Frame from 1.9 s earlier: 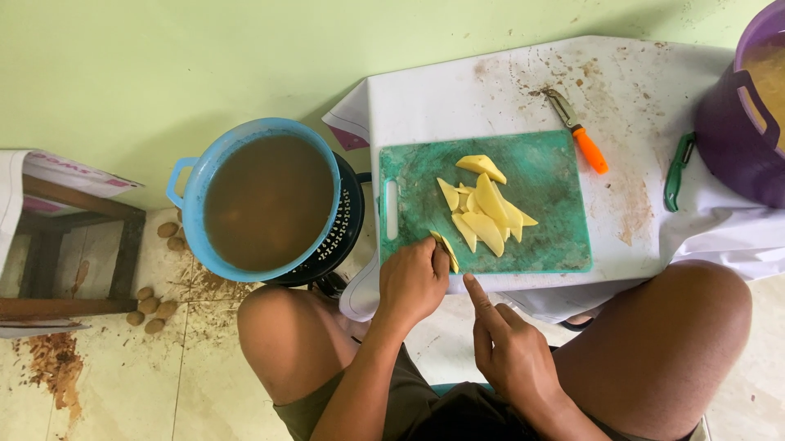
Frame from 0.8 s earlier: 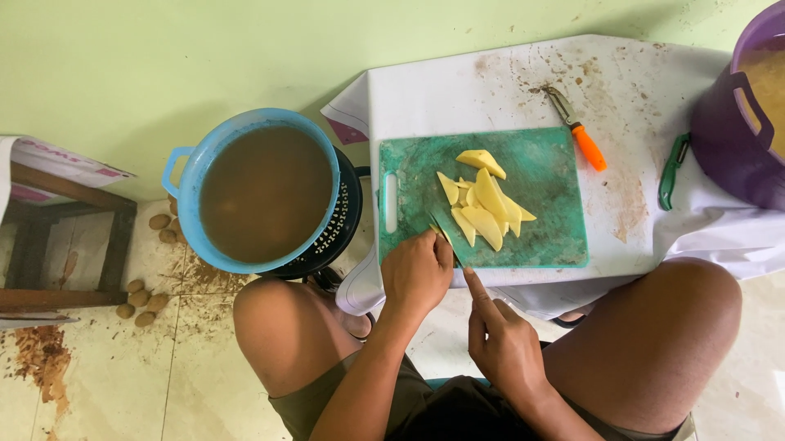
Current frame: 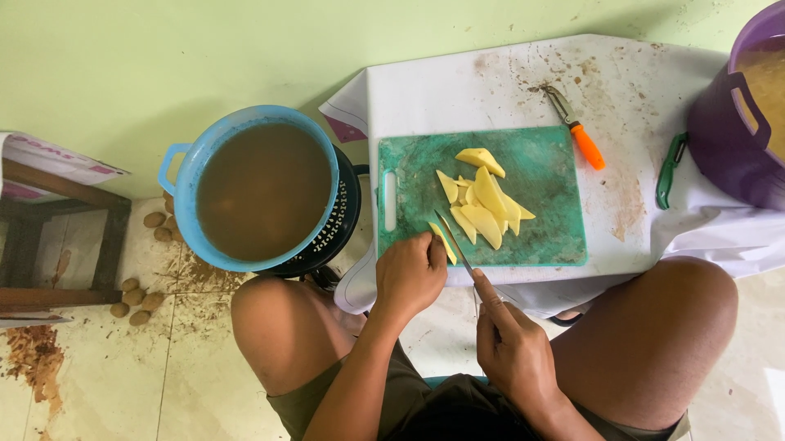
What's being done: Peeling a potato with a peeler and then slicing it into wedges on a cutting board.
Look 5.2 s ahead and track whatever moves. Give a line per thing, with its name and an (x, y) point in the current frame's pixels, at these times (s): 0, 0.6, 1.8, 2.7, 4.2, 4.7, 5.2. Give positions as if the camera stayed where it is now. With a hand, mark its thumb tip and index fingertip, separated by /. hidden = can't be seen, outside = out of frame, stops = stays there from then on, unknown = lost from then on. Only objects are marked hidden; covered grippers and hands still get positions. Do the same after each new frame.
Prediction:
black-handled kitchen knife: (471, 271) (465, 272) (461, 268) (460, 263) (531, 252) (529, 255) (518, 257)
left hand: (436, 244)/(431, 264) (428, 254)/(431, 258) (431, 254)/(432, 254) (440, 243)/(433, 260) (438, 231)/(431, 217) (503, 219)/(499, 202) (462, 208)/(461, 185)
right hand: (490, 317)/(480, 272) (482, 316)/(473, 272) (480, 316)/(469, 269) (475, 307)/(465, 263) (544, 288)/(540, 251) (545, 290)/(533, 257) (533, 300)/(531, 263)

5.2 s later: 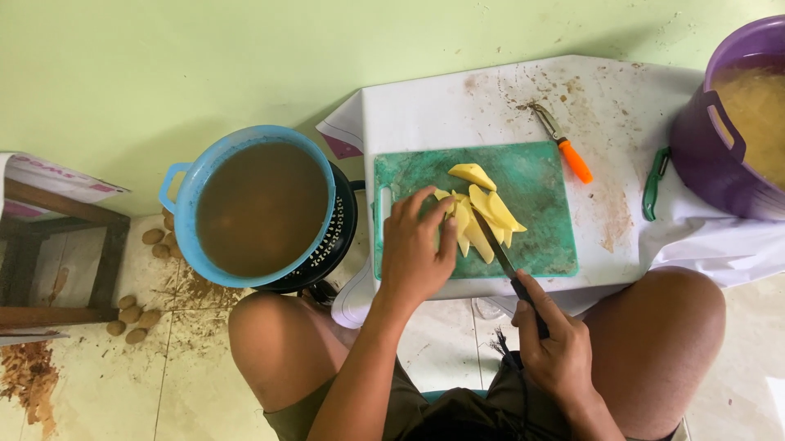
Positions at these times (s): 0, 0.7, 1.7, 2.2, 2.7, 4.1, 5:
black-handled kitchen knife: (509, 269) (497, 275) (544, 260) (494, 274) (464, 282) (455, 272) (452, 271)
thick peeled potato wedge: (473, 174) (473, 174) (486, 166) (402, 210) (441, 258) (438, 248) (436, 247)
left hand: (453, 223)/(452, 200) (453, 256)/(451, 228) (460, 180)/(486, 159) (396, 223)/(391, 205) (434, 262)/(433, 241) (425, 265)/(433, 248) (423, 266)/(432, 252)
right hand: (524, 311)/(521, 275) (517, 313)/(506, 278) (555, 299)/(558, 264) (509, 312)/(507, 274) (474, 325)/(468, 286) (465, 321)/(459, 275) (464, 317)/(458, 271)

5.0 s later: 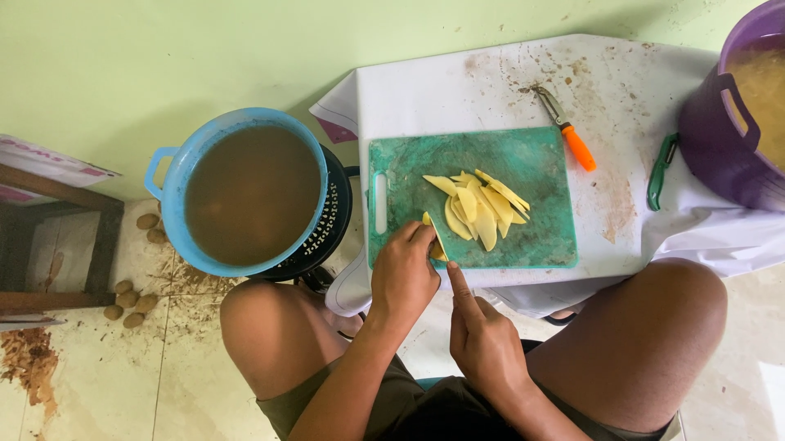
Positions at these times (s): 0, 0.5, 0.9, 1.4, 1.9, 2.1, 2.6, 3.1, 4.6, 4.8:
black-handled kitchen knife: (450, 263) (445, 258) (460, 275) (503, 245) (491, 248) (500, 247) (468, 267) (454, 271) (450, 259) (454, 274)
left hand: (421, 258)/(430, 243) (421, 256)/(430, 246) (418, 254)/(428, 244) (420, 253)/(429, 245) (421, 253)/(429, 244) (425, 260)/(455, 208) (417, 252)/(429, 245) (416, 254)/(430, 240) (420, 251)/(427, 249) (419, 252)/(427, 248)
right hand: (462, 310)/(457, 263) (459, 303)/(453, 259) (476, 324)/(469, 281) (513, 281)/(512, 244) (512, 274)/(499, 240) (507, 286)/(509, 250) (479, 311)/(477, 268) (467, 320)/(459, 274) (463, 305)/(459, 258) (471, 327)/(465, 277)

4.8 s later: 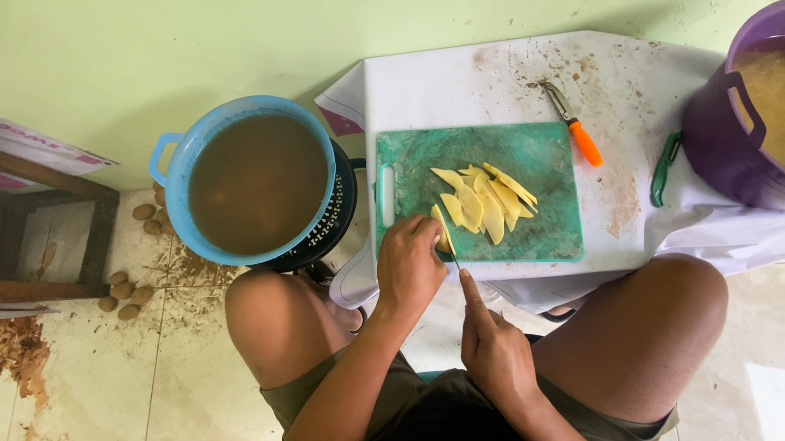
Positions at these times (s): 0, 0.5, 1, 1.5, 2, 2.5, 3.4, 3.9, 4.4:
black-handled kitchen knife: (460, 268) (508, 262) (492, 267) (465, 265) (459, 262) (455, 259) (458, 269) (518, 252) (541, 248)
right hand: (476, 320)/(471, 271) (520, 303)/(520, 264) (504, 308)/(503, 267) (482, 312)/(475, 265) (470, 319)/(470, 266) (468, 314)/(465, 263) (474, 324)/(472, 273) (531, 295)/(529, 252) (571, 278)/(544, 242)

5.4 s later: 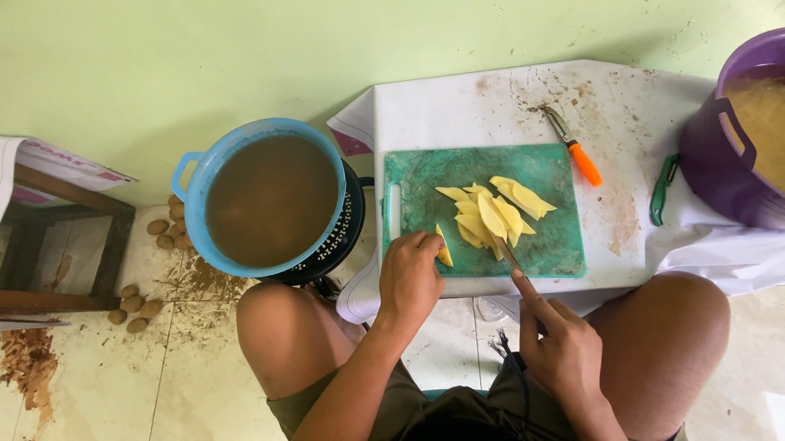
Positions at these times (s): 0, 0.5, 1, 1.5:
black-handled kitchen knife: (516, 269) (537, 264) (541, 263) (530, 266)
pile of potato slices: (494, 214) (497, 217) (516, 211) (516, 211)
left hand: (426, 261)/(439, 250) (431, 258)/(442, 241) (490, 244)/(523, 182) (443, 251)/(446, 244)
right hand: (531, 307)/(519, 272) (562, 293)/(547, 260) (559, 295)/(550, 261) (538, 311)/(542, 268)

